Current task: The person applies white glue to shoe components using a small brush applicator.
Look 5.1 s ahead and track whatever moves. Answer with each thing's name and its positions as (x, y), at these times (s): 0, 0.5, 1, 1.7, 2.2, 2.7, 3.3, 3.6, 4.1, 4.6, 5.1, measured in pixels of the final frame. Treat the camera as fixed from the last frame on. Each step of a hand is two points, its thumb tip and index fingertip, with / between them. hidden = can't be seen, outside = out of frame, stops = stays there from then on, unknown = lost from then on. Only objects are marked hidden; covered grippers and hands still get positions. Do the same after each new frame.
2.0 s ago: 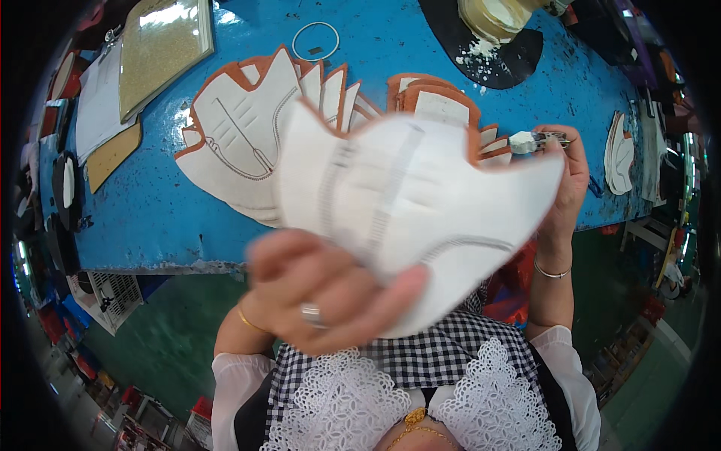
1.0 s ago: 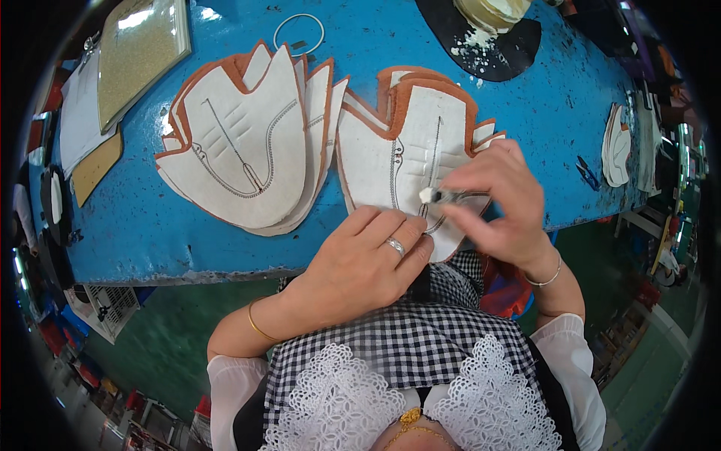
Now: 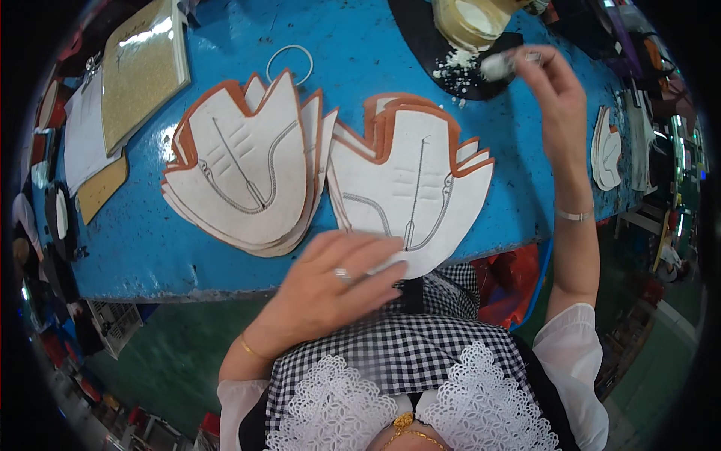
metal clip glue applicator with white tip: (509, 63) (440, 147) (511, 143) (518, 141) (447, 189) (434, 195) (487, 14) (511, 23) (428, 188) (422, 211) (512, 132)
white shoe upper with brown trim: (413, 192) (413, 192) (413, 192) (295, 205) (240, 178) (240, 178) (240, 178) hidden hidden hidden hidden
white shoe upper with brown trim: hidden hidden hidden (404, 192) (404, 192) (404, 192) (415, 219) (246, 162) stops
white shoe upper with brown trim: hidden hidden hidden hidden hidden hidden (406, 192) (406, 192) (406, 192) (406, 192) (358, 216)
left hand: (381, 291)/(398, 266) (398, 286)/(410, 261) (389, 282)/(413, 259) (241, 266)/(236, 268) (386, 295)/(403, 265) (403, 285)/(419, 260) (405, 286)/(427, 268) (279, 247)/(268, 247) (394, 288)/(410, 261) (394, 277)/(412, 254) (339, 296)/(365, 290)
right hand: (510, 66)/(507, 57) (435, 161)/(449, 147) (521, 142)/(511, 135) (533, 142)/(522, 132) (450, 192)/(453, 176) (427, 200)/(435, 186) (490, 15)/(500, 13) (507, 26)/(518, 25) (433, 187)/(435, 169) (425, 214)/(433, 198) (528, 134)/(516, 124)

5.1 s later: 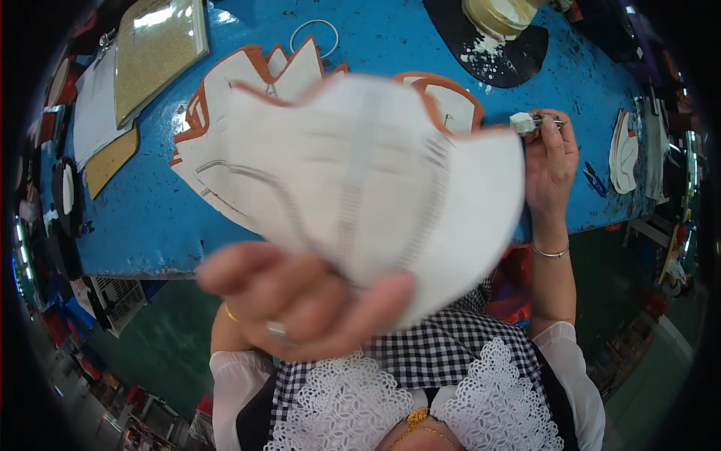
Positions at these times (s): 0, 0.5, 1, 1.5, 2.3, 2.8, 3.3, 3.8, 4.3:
metal clip glue applicator with white tip: (534, 121) (444, 169) (445, 179) (517, 6) (439, 172) (452, 167) (526, 126) (437, 136) (489, 116)
white shoe upper with brown trim: (377, 192) (257, 137) (257, 137) (257, 137) hidden hidden hidden hidden hidden
white shoe upper with brown trim: (453, 110) (453, 110) (453, 110) (402, 218) (259, 130) (259, 130) hidden hidden hidden
white shoe upper with brown trim: hidden hidden hidden (416, 171) (416, 171) (416, 171) (256, 145) (251, 144) hidden
left hand: (353, 277)/(383, 270) (404, 269)/(416, 239) (403, 252)/(424, 228) (358, 261)/(398, 232) (399, 272)/(416, 241) (400, 258)/(421, 232) (302, 244)/(306, 243) (395, 251)/(408, 225) (392, 240)/(414, 213)
right hand: (549, 123)/(538, 112) (448, 170)/(458, 155) (447, 184)/(459, 168) (517, 9)/(527, 7) (441, 170)/(448, 152) (465, 168)/(473, 155) (533, 126)/(528, 118) (433, 144)/(443, 128) (495, 117)/(494, 101)

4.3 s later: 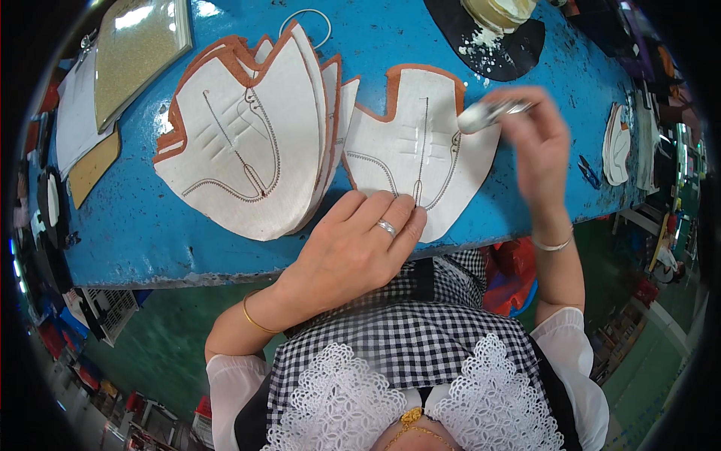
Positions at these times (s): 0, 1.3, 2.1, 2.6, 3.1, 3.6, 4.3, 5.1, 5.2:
metal clip glue applicator with white tip: (491, 113) (536, 36) stops
white shoe upper with brown trim: (417, 152) (260, 118) hidden hidden hidden hidden hidden hidden hidden
stack of glued white shoe uppers: (250, 141) (248, 134) (255, 138) (320, 147) (404, 216) (599, 94) (598, 101) stops
left hand: (391, 239)/(413, 212) (169, 196)/(185, 166) (225, 199)/(183, 147) (272, 196)/(183, 135) (338, 240)/(383, 190) (445, 234)/(466, 207) (471, 267)/(492, 265) (464, 270)/(472, 257) (464, 269)/(472, 256)
right hand: (497, 114)/(496, 97) (315, 138)/(330, 125) (334, 192)/(329, 75) (369, 142)/(362, 77) (442, 264)/(427, 181) (608, 126)/(600, 103) (588, 237)/(580, 222) (465, 268)/(475, 251) (465, 268)/(474, 250)

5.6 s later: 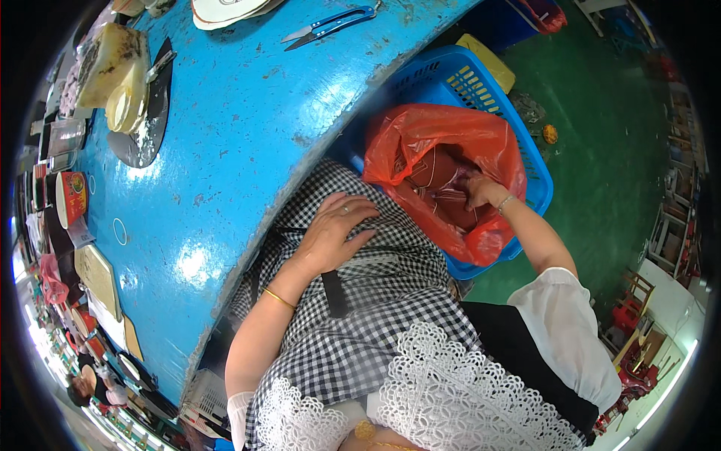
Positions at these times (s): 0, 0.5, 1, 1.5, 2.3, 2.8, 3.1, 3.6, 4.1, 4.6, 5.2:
bundle of white and brown shoe uppers: (456, 205) (460, 199) (289, 257) (170, 297) (185, 287) (175, 306) (182, 327) (163, 320) (168, 319) (180, 347) (179, 342)
white rubber band: hidden hidden hidden hidden (191, 247) (177, 250) (126, 270) (111, 209) (165, 266) (175, 263) (122, 228)
left hand: (372, 234)/(377, 213) (374, 233)/(380, 213) (255, 272)/(295, 192) (169, 305)/(183, 255) (199, 297)/(185, 254) (182, 326)/(173, 278) (185, 346)/(184, 294) (167, 352)/(163, 312) (167, 359)/(165, 332) (178, 375)/(170, 348) (177, 372)/(170, 344)
right hand: (469, 213)/(465, 188) (480, 216)/(481, 196) (406, 265)/(379, 274) (263, 276)/(233, 289) (213, 263)/(214, 250) (173, 222)/(182, 219) (109, 272)/(117, 267) (111, 216)/(119, 206) (145, 253)/(135, 235) (182, 246)/(179, 236) (122, 209)/(123, 200)

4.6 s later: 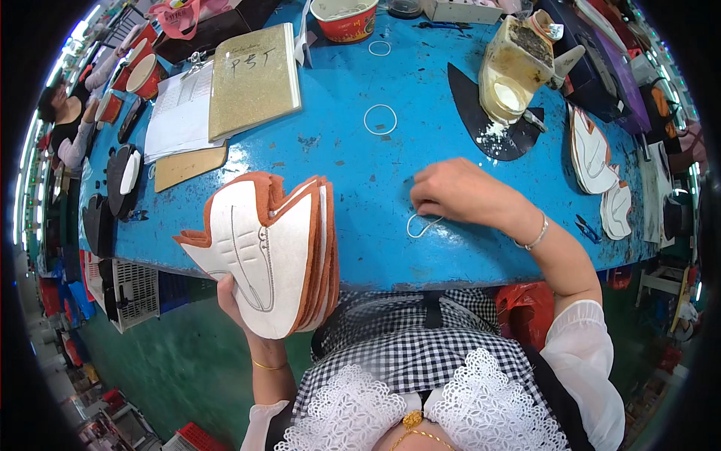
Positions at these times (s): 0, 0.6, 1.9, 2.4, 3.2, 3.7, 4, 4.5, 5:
metal clip glue applicator with white tip: (534, 120) (534, 120) (534, 120) (534, 120) (534, 120) (526, 93) (517, 92) (518, 102) (481, 208)
bundle of white and brown shoe uppers: (265, 254) (266, 248) (457, 222) (461, 253) (463, 205) stops
white rubber band: (425, 222) (382, 121) (375, 112) stops
white shoe upper with brown trim: hidden hidden hidden (456, 254) (461, 211) stops
left hand: (223, 272)/(243, 238) (226, 268)/(245, 235) (407, 236)/(394, 201) (424, 277)/(397, 225) (421, 233)/(399, 166) (451, 289)/(475, 281) (455, 286)/(476, 281) (451, 296)/(471, 277) (455, 295)/(469, 272)
right hand: (423, 213)/(426, 203) (386, 108)/(391, 103) (482, 265)/(500, 215) (498, 293)/(499, 243) (538, 127)/(541, 120) (537, 92)/(534, 78) (522, 91)/(520, 79) (523, 105)/(522, 96) (485, 215)/(488, 194)

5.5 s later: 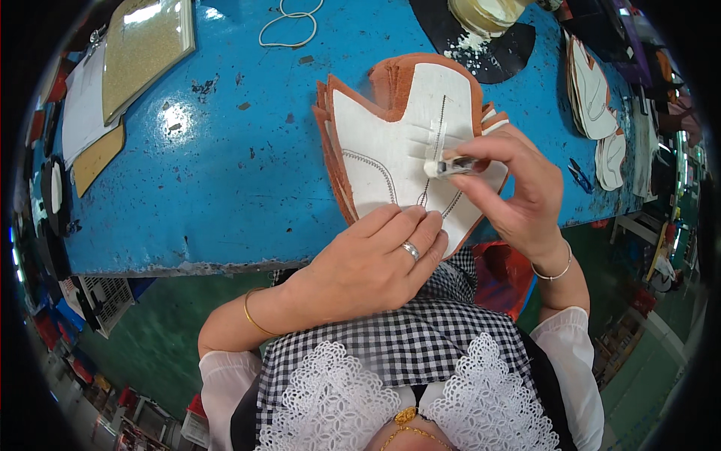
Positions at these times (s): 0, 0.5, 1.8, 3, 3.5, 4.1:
metal clip glue applicator with white tip: (451, 167) (539, 116) outside (459, 127) (532, 109) (500, 125)
white shoe upper with brown trim: (417, 152) (314, 191) (251, 230) (251, 230) (251, 230) hidden
white shoe upper with brown trim: hidden (451, 152) (409, 184) (228, 140) (228, 140) hidden
white shoe upper with brown trim: hidden hidden (444, 72) (444, 72) (427, 149) (225, 137)
left hand: (414, 259)/(436, 235) (317, 262)/(330, 248) (387, 275)/(414, 252) (412, 262)/(436, 231) (412, 247)/(441, 217) (281, 217)/(271, 181)
right hand: (457, 173)/(464, 144) (561, 118)/(542, 92) (517, 1)/outside (458, 137)/(460, 111) (543, 107)/(531, 89) (509, 121)/(503, 101)

